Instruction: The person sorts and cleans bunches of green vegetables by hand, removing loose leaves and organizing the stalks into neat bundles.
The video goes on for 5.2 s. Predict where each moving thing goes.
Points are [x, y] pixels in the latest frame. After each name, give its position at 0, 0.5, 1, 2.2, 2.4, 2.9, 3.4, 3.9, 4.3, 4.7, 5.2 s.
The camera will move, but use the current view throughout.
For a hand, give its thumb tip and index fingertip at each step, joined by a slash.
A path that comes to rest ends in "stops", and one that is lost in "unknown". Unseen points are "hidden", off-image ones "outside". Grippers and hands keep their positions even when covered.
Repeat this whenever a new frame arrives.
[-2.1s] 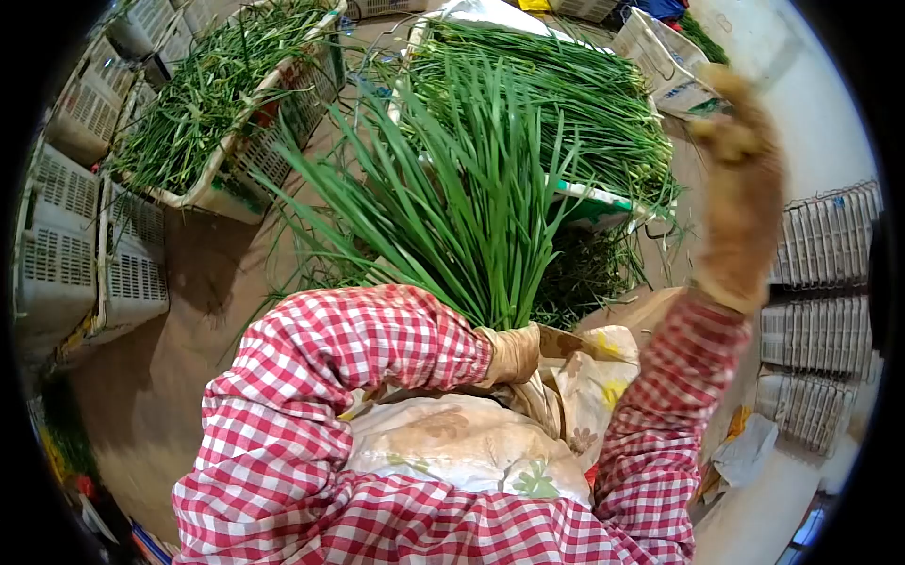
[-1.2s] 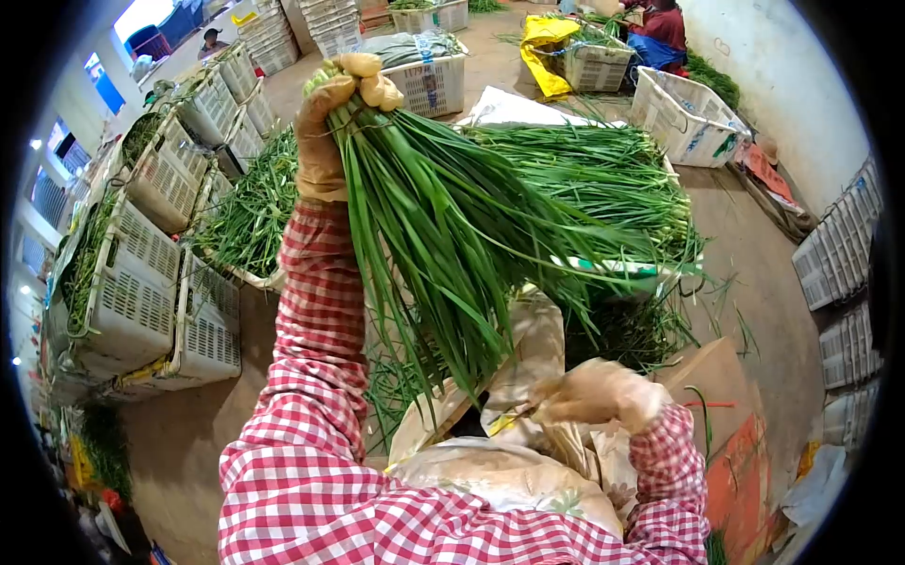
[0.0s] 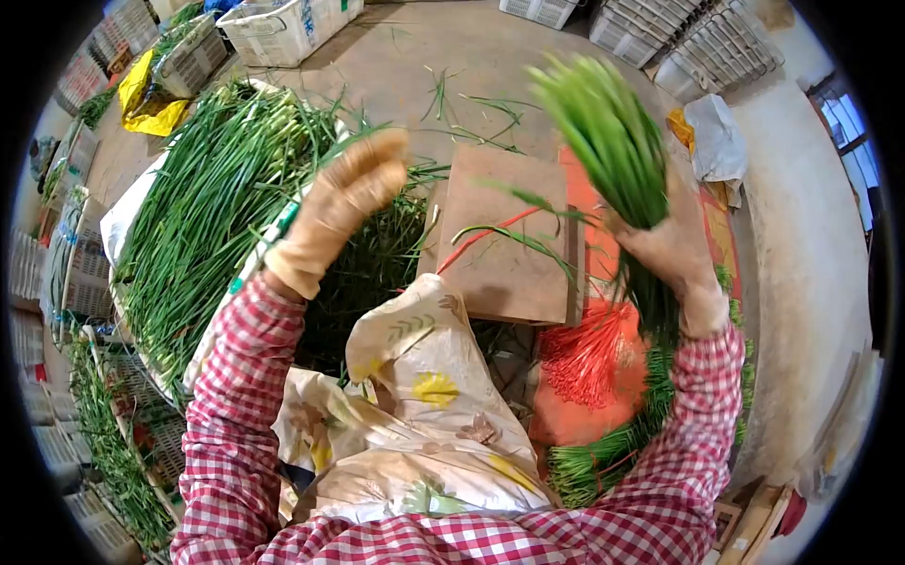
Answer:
bunch of green chives: [633, 191] [614, 315] [616, 334] [608, 359] [602, 354] [599, 354] [659, 303] [557, 340] [521, 341] [527, 341] [556, 350]
red plastic tie string: [484, 236] [484, 236] [484, 236] [484, 236] [484, 236] [505, 226] [483, 216] [424, 303] [375, 316] [421, 306] [421, 301]
single loose chive leaf: [516, 237] [516, 237] [516, 237] [516, 237] [516, 237] [525, 243] [521, 232] [493, 322] [455, 312] [474, 295] [487, 322]
left hand: [395, 168]/[409, 141] [468, 268]/[465, 257] [404, 303]/[390, 301] [359, 309]/[342, 314] [391, 256]/[399, 249] [462, 220]/[459, 216] [484, 224]/[486, 219] [495, 320]/[489, 303] [437, 322]/[448, 290] [417, 305]/[414, 307] [346, 279]/[336, 286]
right hand: [616, 205]/[627, 143] [604, 291]/[617, 272] [610, 311]/[621, 298] [608, 344]/[610, 334] [597, 340]/[602, 327] [589, 341]/[601, 325] [649, 307]/[646, 266] [572, 360]/[529, 318] [553, 342]/[481, 329] [562, 334]/[495, 308] [596, 341]/[542, 312]

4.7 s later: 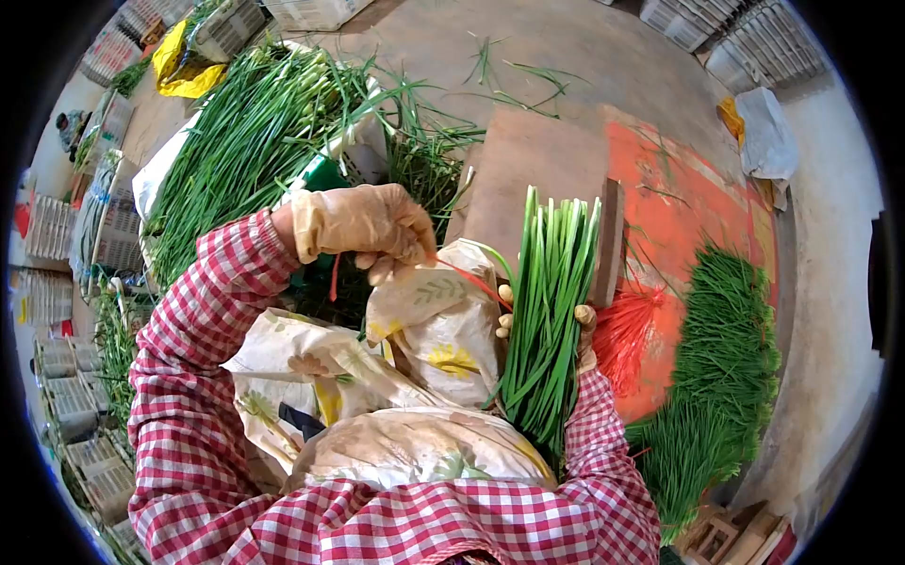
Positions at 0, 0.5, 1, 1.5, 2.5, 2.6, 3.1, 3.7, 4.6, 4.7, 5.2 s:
bunch of green chives: [547, 314] [562, 325] [567, 338] [595, 346] [556, 222] [554, 210] [551, 210] [562, 216] [558, 226] [548, 223] [556, 223]
red plastic tie string: [431, 261] [411, 250] outside [542, 208] [529, 226] [522, 219] [540, 147] stops
single loose chive leaf: [495, 257] [507, 288] hidden hidden hidden hidden hidden hidden hidden hidden hidden
left hand: [426, 259]/[426, 262] [344, 222]/[336, 232] outside [515, 238]/[506, 245] [516, 252]/[513, 264] [517, 251]/[514, 261] [424, 157]/[439, 171] [482, 134]/[477, 115] [554, 180]/[556, 166] stops
right hand: [585, 310]/[518, 274] [622, 324]/[568, 284] [615, 330]/[561, 293] [640, 336]/[590, 296] [529, 219]/[549, 163] [525, 199]/[540, 147] [514, 204]/[537, 146] [517, 217]/[552, 159] [649, 207]/[652, 213] [627, 231]/[631, 229] [652, 239]/[656, 232]

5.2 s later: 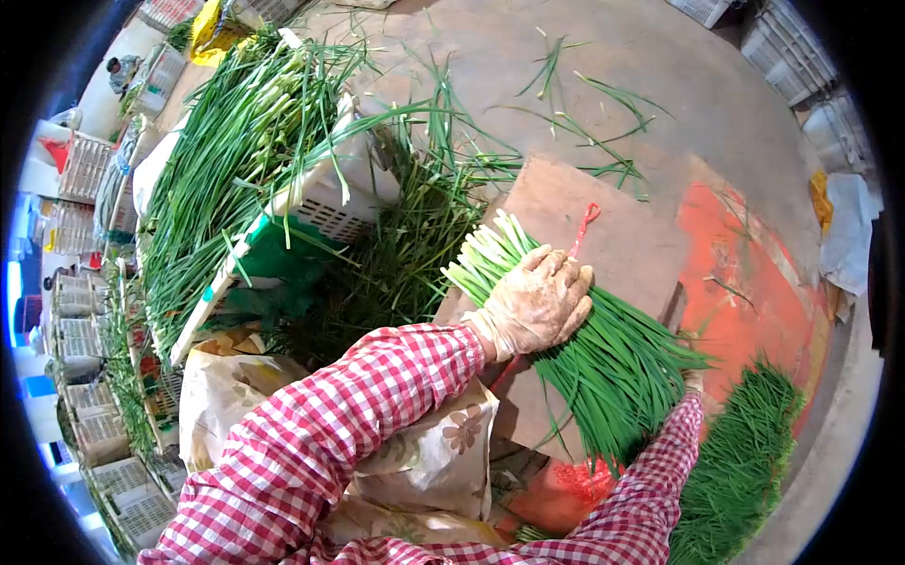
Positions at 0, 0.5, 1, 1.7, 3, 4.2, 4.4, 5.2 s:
left hand: [581, 305]/[586, 271] [542, 374]/[563, 335] [139, 417]/[144, 401] [436, 317]/[471, 287] [562, 269]/[558, 236] [555, 277]/[561, 241] [560, 272]/[562, 225] [557, 261]/[551, 255]
right hand: [700, 350]/[707, 340] [686, 332]/[688, 298] [617, 315]/[633, 293] [621, 244]/[607, 222] [602, 291]/[622, 295] [622, 235]/[639, 238] [729, 254]/[736, 262] [569, 363]/[607, 287]

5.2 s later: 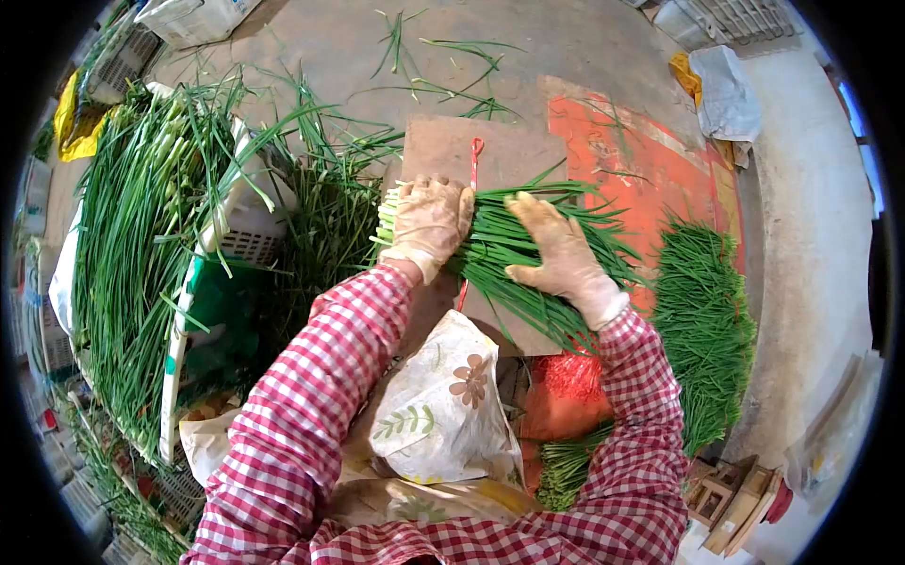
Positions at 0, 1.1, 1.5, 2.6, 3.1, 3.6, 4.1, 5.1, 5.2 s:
bunch of green chives: [502, 243] [516, 248] [496, 249] [362, 309] stops
bunch of untrimmed green chives: hidden hidden hidden hidden [124, 283] [150, 242] [147, 239] [56, 286] [47, 295]
left hand: [466, 195]/[458, 193] [446, 227]/[447, 180] [468, 236]/[451, 183] [158, 378]/[133, 343] [159, 293]/[113, 217] [170, 287]/[129, 227] [159, 271]/[125, 218] [56, 303]/[62, 275] [49, 312]/[51, 279]
right hand: [511, 273]/[516, 199] [468, 278]/[458, 258] [630, 304]/[636, 298] [180, 304]/[186, 278] [184, 256]/[182, 226] [192, 254]/[178, 225] [192, 209]/[198, 156] [55, 330]/[69, 272] [80, 367]/[78, 303]

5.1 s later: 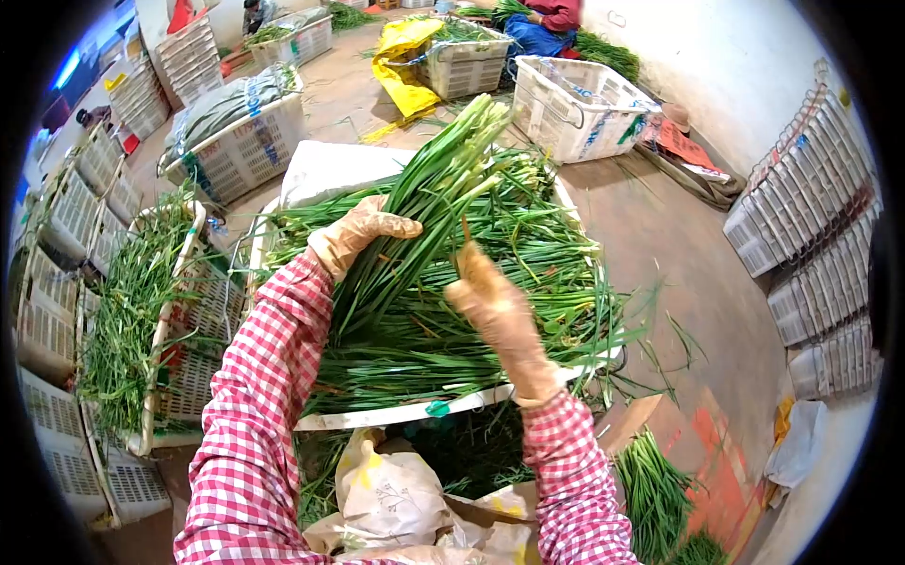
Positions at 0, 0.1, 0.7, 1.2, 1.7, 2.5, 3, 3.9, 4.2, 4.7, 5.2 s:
bunch of untrimmed green chives: [413, 212] [412, 209] [123, 162] [581, 278] [673, 449] [750, 536] [508, 483] [437, 557] outside outside outside
right hand: [451, 283]/[467, 247] [387, 316]/[418, 260] [136, 221]/[211, 89] [544, 336]/[570, 257] [654, 354]/[642, 280] [758, 486]/[755, 447] [511, 495]/[496, 485] outside outside outside/[458, 546] [684, 457]/[678, 433]

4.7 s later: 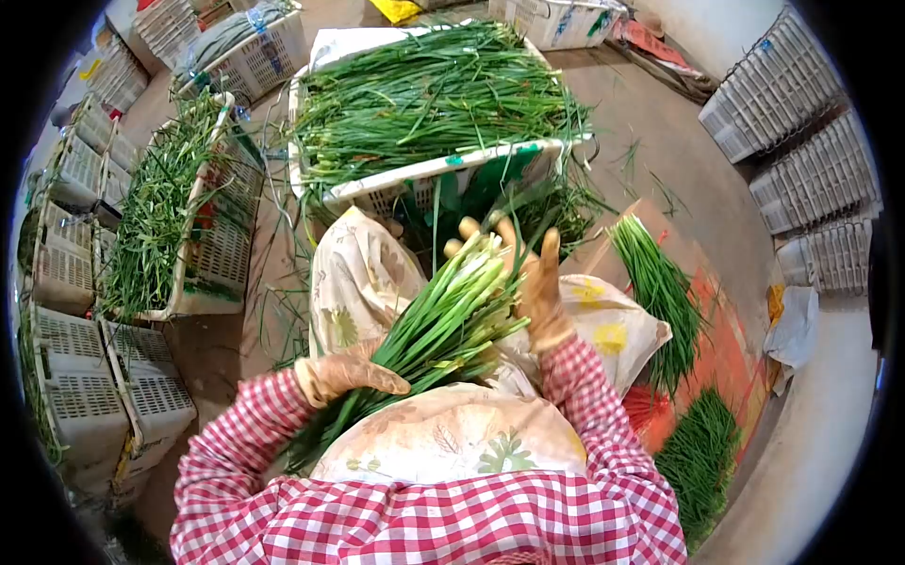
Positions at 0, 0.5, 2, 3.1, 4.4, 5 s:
bunch of untrimmed green chives: [417, 332] [396, 331] [403, 326] [411, 324] [415, 322] [421, 317]
left hand: [399, 388]/[421, 340] [357, 344]/[388, 340] [369, 336]/[395, 336] [379, 344]/[395, 335] [339, 338]/[387, 329] [387, 378]/[407, 335]
right hand: [559, 232]/[488, 213] [644, 136]/[634, 128] [512, 188]/[511, 203] [545, 193]/[544, 183] [459, 215]/[465, 241] [470, 246]/[487, 247]

